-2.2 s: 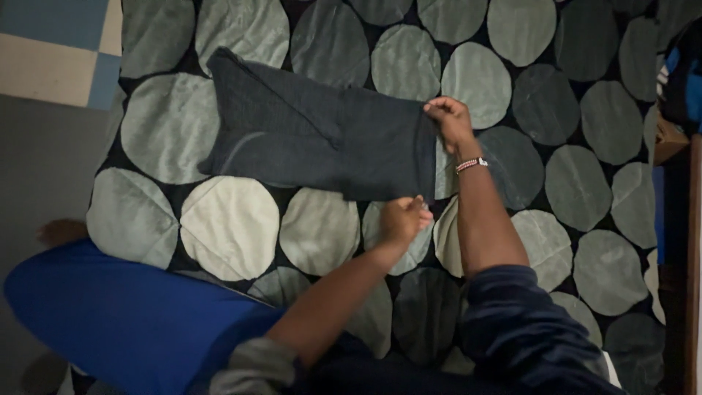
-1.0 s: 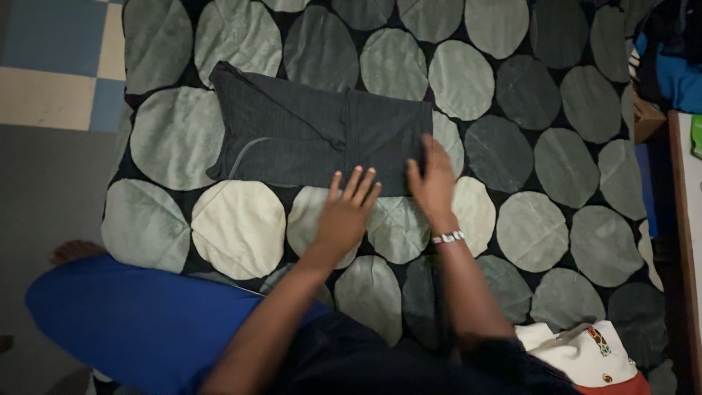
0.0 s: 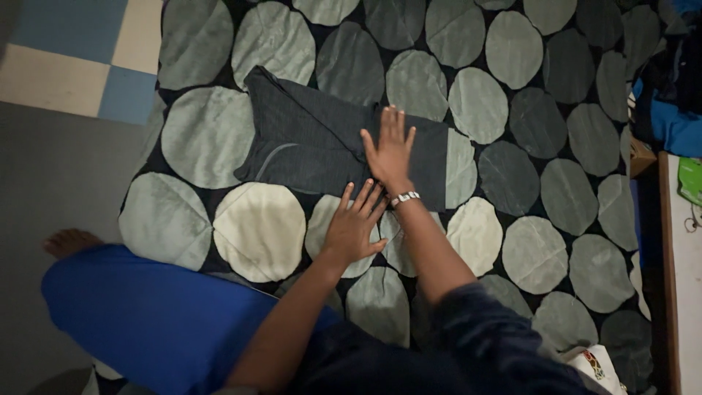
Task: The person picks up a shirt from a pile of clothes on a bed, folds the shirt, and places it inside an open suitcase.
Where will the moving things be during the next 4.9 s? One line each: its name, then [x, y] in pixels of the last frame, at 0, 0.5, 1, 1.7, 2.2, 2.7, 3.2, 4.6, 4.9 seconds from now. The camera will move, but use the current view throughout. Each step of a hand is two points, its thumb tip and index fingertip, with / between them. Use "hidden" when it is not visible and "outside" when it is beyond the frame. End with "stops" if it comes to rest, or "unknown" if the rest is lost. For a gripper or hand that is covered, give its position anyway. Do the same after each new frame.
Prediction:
left hand: [385, 241]/[385, 195] [377, 214]/[368, 183] [374, 212]/[370, 187] [379, 208]/[362, 169] [383, 152]/[367, 125] [377, 126]/[369, 127] [384, 122]/[371, 98] [397, 201]/[388, 157] [397, 209]/[382, 162]
right hand: [364, 133]/[388, 108] [376, 116]/[384, 99] [367, 135]/[374, 118] [374, 149]/[378, 132] [441, 155]/[445, 156] [443, 146]/[437, 161] [445, 144]/[433, 149] [399, 128]/[408, 104] [444, 158]/[443, 161]

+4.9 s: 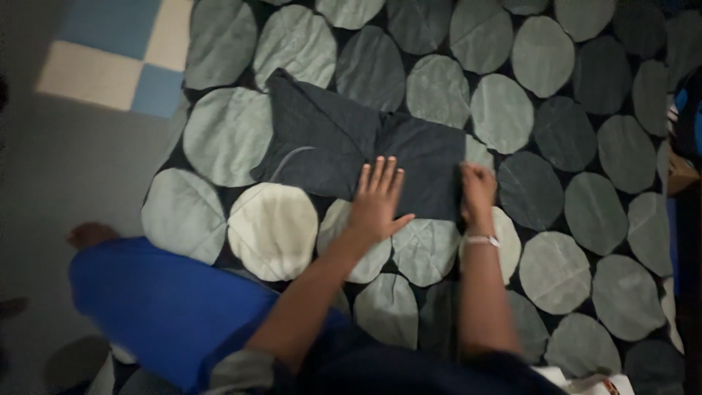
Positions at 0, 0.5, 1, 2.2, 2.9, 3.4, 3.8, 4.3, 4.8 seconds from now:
dark gray T-shirt: [362, 151] [366, 149] [363, 145] [314, 144] [312, 142] [312, 142] [303, 142] [304, 141] [322, 136]
left hand: [412, 214]/[399, 166] [439, 223]/[437, 182] [435, 208]/[438, 178] [300, 152]/[304, 175] [272, 161]/[267, 176] [260, 176]/[249, 188] [312, 143]/[302, 116] [316, 159]/[272, 113] [331, 136]/[330, 97]
right hand: [464, 163]/[463, 166] [454, 136]/[453, 147] [453, 134]/[441, 136] [313, 68]/[315, 70] [383, 149]/[393, 145] [362, 182]/[375, 187] [313, 142]/[307, 119] [315, 105]/[334, 76] [339, 140]/[354, 109]

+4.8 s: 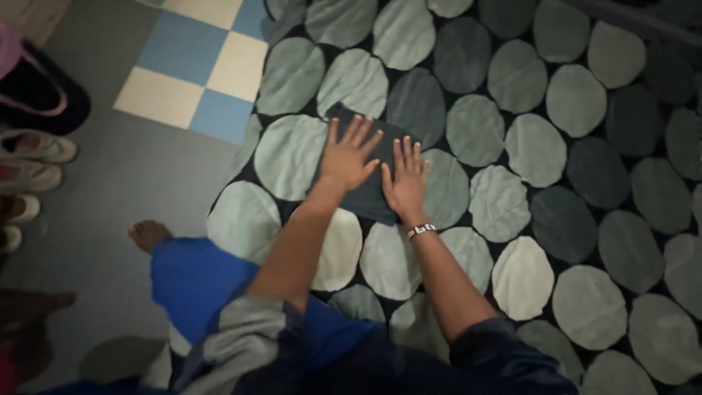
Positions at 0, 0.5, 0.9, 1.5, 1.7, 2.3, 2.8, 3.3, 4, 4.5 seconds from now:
dark gray T-shirt: [371, 162] [368, 164] [367, 165] [363, 165] [364, 161] [363, 165] [371, 169] [367, 168] [353, 162] [344, 173]
left hand: [378, 163]/[380, 129] [337, 150]/[314, 118] [323, 185]/[312, 188] [381, 198]/[384, 180] [402, 229]/[407, 198] [406, 261]/[397, 222] [354, 135]/[320, 107] [356, 131]/[350, 128] [291, 188]/[309, 178] [286, 189]/[286, 174]
right hand: [383, 166]/[399, 141] [412, 166]/[433, 152] [390, 211]/[393, 222] [408, 179]/[413, 167] [414, 145]/[421, 143] [425, 142]/[421, 150] [418, 149]/[414, 149] [412, 144]/[420, 145] [385, 224]/[373, 203] [374, 234]/[362, 219]

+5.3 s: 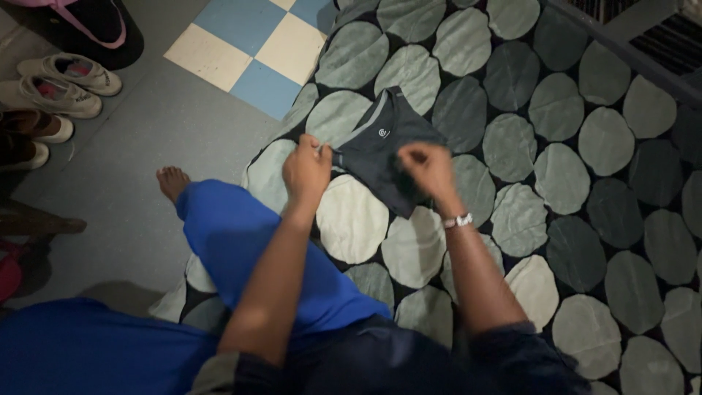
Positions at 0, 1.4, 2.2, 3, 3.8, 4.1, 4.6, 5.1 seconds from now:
left hand: [327, 146]/[316, 144] [347, 163]/[328, 144] [368, 172]/[360, 163] [342, 164]/[347, 163] [384, 195]/[380, 154] [383, 194]/[377, 156] [340, 153]/[330, 137] [326, 144]/[320, 138]
right hand: [403, 157]/[402, 151] [407, 102]/[410, 94] [443, 149]/[444, 145] [407, 213]/[409, 221] [387, 155]/[395, 125] [399, 125]/[416, 105] [393, 99]/[400, 98] [384, 83]/[386, 86]

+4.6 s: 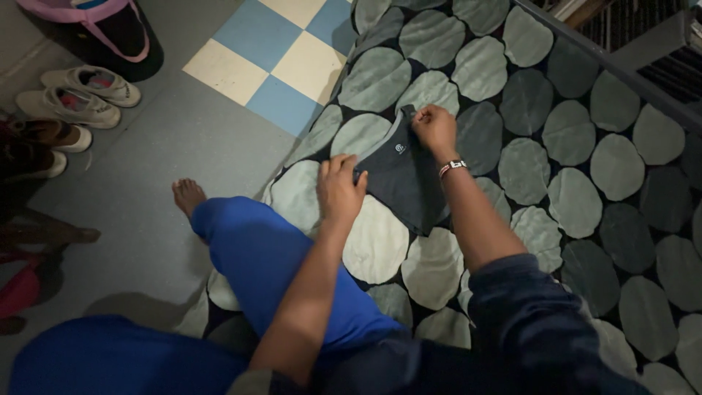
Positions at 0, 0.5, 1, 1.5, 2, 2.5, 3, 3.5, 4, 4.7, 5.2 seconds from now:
left hand: [364, 174]/[355, 158] [350, 165]/[343, 158] [403, 199]/[404, 190] [438, 240]/[426, 221] [432, 245]/[430, 208] [391, 195]/[382, 176] [407, 200]/[403, 193] [424, 233]/[423, 230] [430, 210]/[423, 173] [431, 234]/[427, 228] [400, 208]/[384, 215]
right hand: [412, 121]/[418, 119] [404, 104]/[405, 107] [437, 172]/[441, 163] [456, 167]/[464, 162] [466, 165]/[469, 165] [447, 152]/[450, 148] [465, 168]/[476, 161] [461, 170]/[462, 177] [425, 183]/[422, 158] [455, 171]/[463, 168] [427, 177]/[439, 161]

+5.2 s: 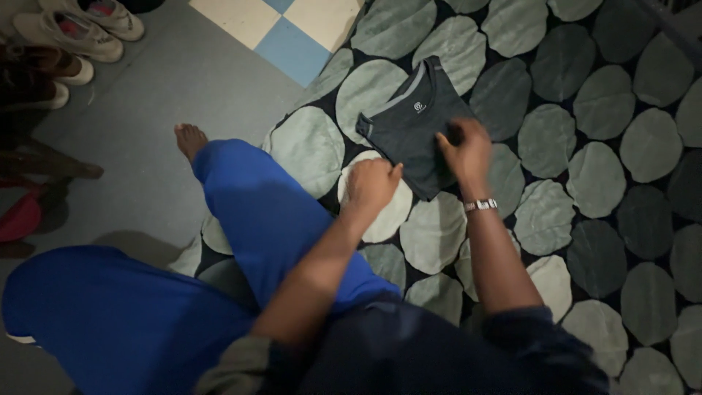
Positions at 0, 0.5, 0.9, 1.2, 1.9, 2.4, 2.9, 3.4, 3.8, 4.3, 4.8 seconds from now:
dark gray T-shirt: [422, 129] [421, 129] [424, 129] [421, 129] [414, 146] [243, 141] outside outside outside hidden outside
left hand: [405, 170]/[389, 176] [399, 161]/[389, 176] [411, 172]/[402, 187] [407, 150]/[403, 170] [380, 135]/[366, 134] [136, 157]/[149, 126] outside outside outside unknown
right hand: [439, 139]/[454, 121] [416, 116]/[433, 82] [469, 99]/[471, 92] [452, 86]/[451, 95] [441, 125]/[435, 123] [285, 99]/[268, 90] outside outside outside unknown

